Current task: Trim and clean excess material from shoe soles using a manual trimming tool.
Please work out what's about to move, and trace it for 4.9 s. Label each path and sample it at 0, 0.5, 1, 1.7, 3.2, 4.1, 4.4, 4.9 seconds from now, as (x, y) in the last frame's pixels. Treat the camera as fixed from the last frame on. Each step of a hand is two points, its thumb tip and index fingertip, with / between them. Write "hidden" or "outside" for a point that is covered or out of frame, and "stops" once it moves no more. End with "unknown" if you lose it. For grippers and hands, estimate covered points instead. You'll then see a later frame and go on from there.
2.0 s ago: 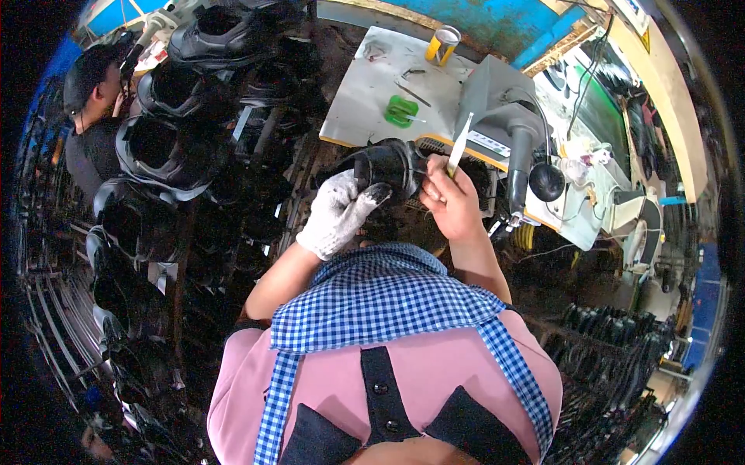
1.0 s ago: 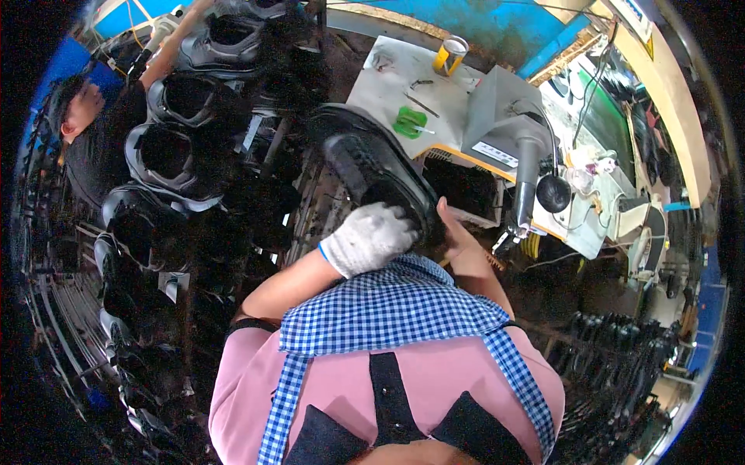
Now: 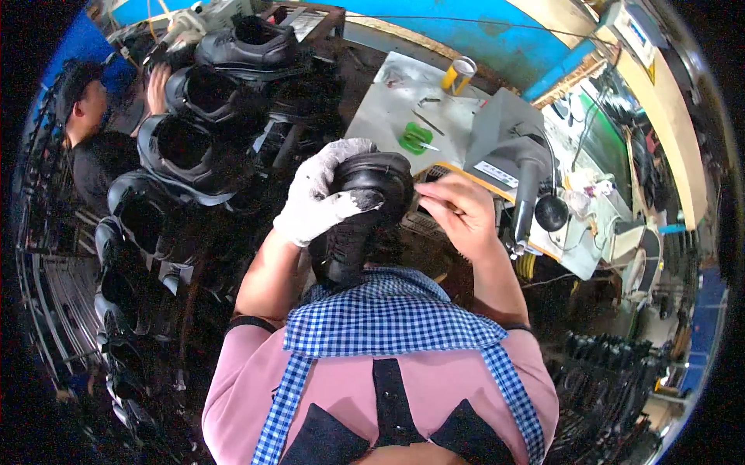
trimming knife with yellow handle: hidden (400, 228) (398, 195) (419, 206) (481, 222) (407, 174) (323, 143) (318, 153)
black leather shoe: (363, 212) (365, 234) (362, 227) (365, 234) (398, 190) (333, 158) (296, 121) (296, 114)
left hand: (373, 202)/(364, 150) (388, 223)/(391, 177) (370, 219)/(362, 165) (375, 222)/(364, 171) (306, 143)/(323, 141) (273, 214)/(255, 187) (264, 224)/(252, 206) (269, 216)/(262, 199)
right hand: (425, 204)/(422, 189) (420, 210)/(423, 201) (426, 215)/(403, 198) (453, 226)/(429, 211) (445, 250)/(455, 214) (373, 193)/(382, 168) (295, 164)/(308, 139) (307, 162)/(312, 151)

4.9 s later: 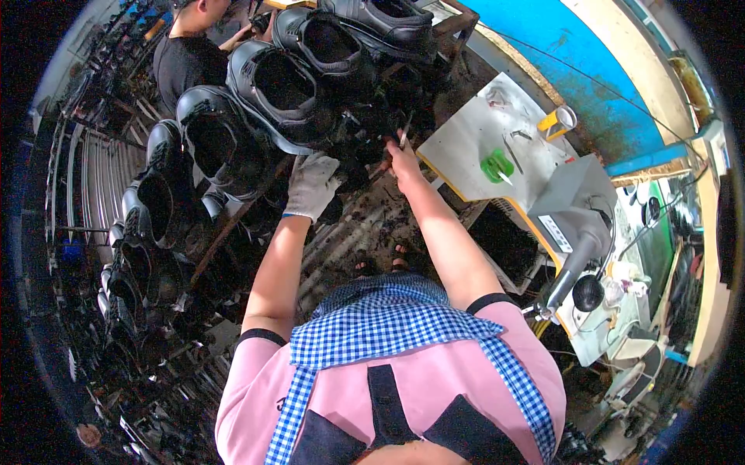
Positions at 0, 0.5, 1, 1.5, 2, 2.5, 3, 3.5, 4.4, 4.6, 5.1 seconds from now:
trimming knife with yellow handle: (403, 139) (394, 188) (445, 211) (501, 239) (443, 250) (448, 230) (447, 222) (465, 221) (474, 227) (473, 220) (503, 257)
black leather shoe: (347, 157) (353, 186) (414, 228) (411, 230) (410, 252) (407, 246) (406, 243) (408, 240) (416, 239) (420, 240) (448, 205)
left hand: (334, 179)/(334, 161) (364, 219)/(364, 201) (383, 205)/(370, 166) (415, 222)/(420, 180) (425, 247)/(443, 207) (417, 238)/(433, 198) (417, 232)/(430, 192) (416, 234)/(430, 185) (429, 226)/(441, 186) (435, 230)/(448, 192) (414, 137)/(430, 135)
right hand: (390, 143)/(398, 135) (393, 193)/(370, 198) (458, 274)/(430, 264) (478, 246)/(477, 240) (465, 247)/(452, 230) (466, 253)/(453, 232) (467, 247)/(453, 227) (482, 251)/(471, 233) (481, 250)/(478, 234) (480, 242)/(481, 226) (459, 293)/(500, 256)

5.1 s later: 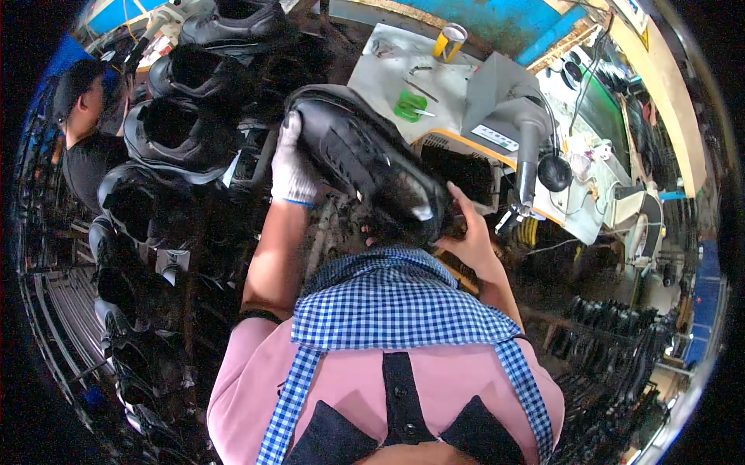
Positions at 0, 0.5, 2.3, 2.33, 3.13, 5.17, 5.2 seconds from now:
trimming knife with yellow handle: (449, 181) (486, 197) (392, 200) (398, 192) (410, 183) (377, 151) (377, 152)
black leather shoe: (368, 163) (397, 163) (348, 181) (349, 182) (329, 160) stops
left hand: (300, 117)/(316, 107) (310, 143)/(323, 138) (374, 211)/(373, 188) (372, 210)/(371, 187) (328, 175)/(326, 160) (359, 175)/(362, 169) (358, 173)/(362, 166)
right hand: (429, 240)/(448, 183) (471, 186)/(473, 186) (399, 184)/(402, 180) (397, 183)/(401, 179) (401, 200)/(404, 192) (396, 185)/(386, 160) (395, 184)/(386, 159)

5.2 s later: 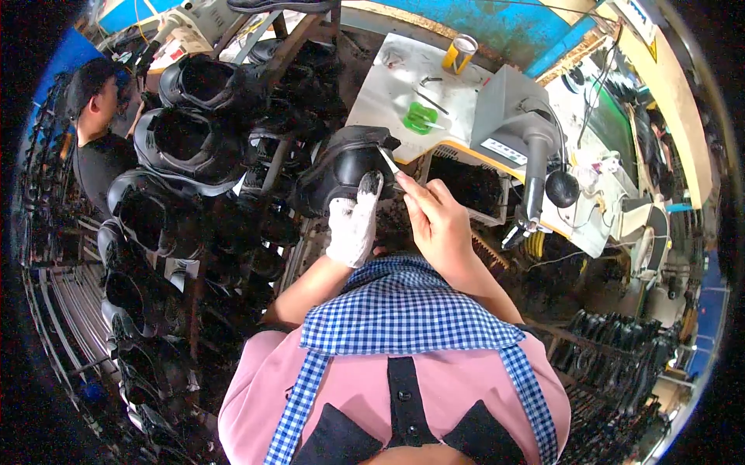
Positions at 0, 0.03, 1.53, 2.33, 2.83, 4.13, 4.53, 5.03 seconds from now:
trimming knife with yellow handle: (393, 167) (394, 168) hidden (425, 194) (325, 231) (318, 224) (387, 230) (384, 289)
black leather shoe: (345, 169) (345, 169) (385, 180) (271, 165) hidden hidden hidden hidden
black leather shoe: hidden hidden hidden hidden hidden (297, 258) (358, 275) (354, 298)
left hand: (376, 188)/(378, 183) (375, 186)/(378, 180) (389, 214)/(397, 200) (280, 186)/(263, 170) (249, 250)/(239, 236) (255, 273)/(230, 257) (358, 282)/(353, 270) (364, 301)/(359, 285)
right hand: (410, 199)/(402, 176) (409, 199)/(401, 175) (505, 186)/(499, 189) (421, 202)/(424, 208) (320, 214)/(315, 214) (311, 253)/(321, 240) (379, 265)/(368, 228) (384, 279)/(367, 271)

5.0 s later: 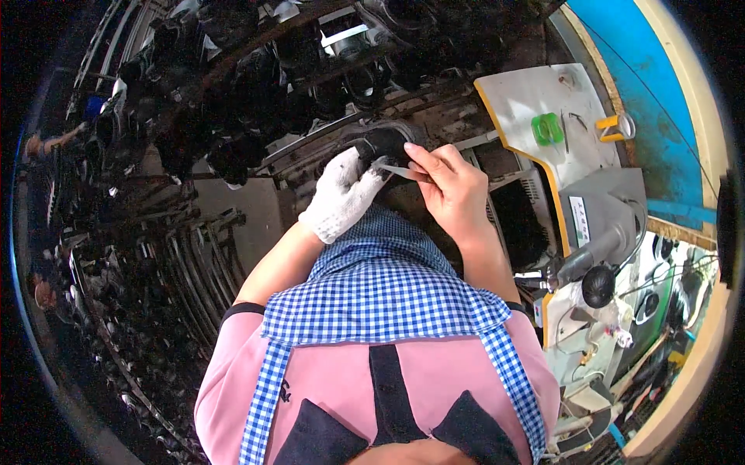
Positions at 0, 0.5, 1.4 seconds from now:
trimming knife with yellow handle: (410, 174) (453, 138) (458, 149)
black leather shoe: (378, 153) (387, 143) (408, 152)
left hand: (383, 164)/(392, 151) (384, 150)/(395, 141) (413, 163)/(422, 152)
right hand: (416, 171)/(416, 140) (431, 145)/(430, 142) (460, 157)/(469, 154)

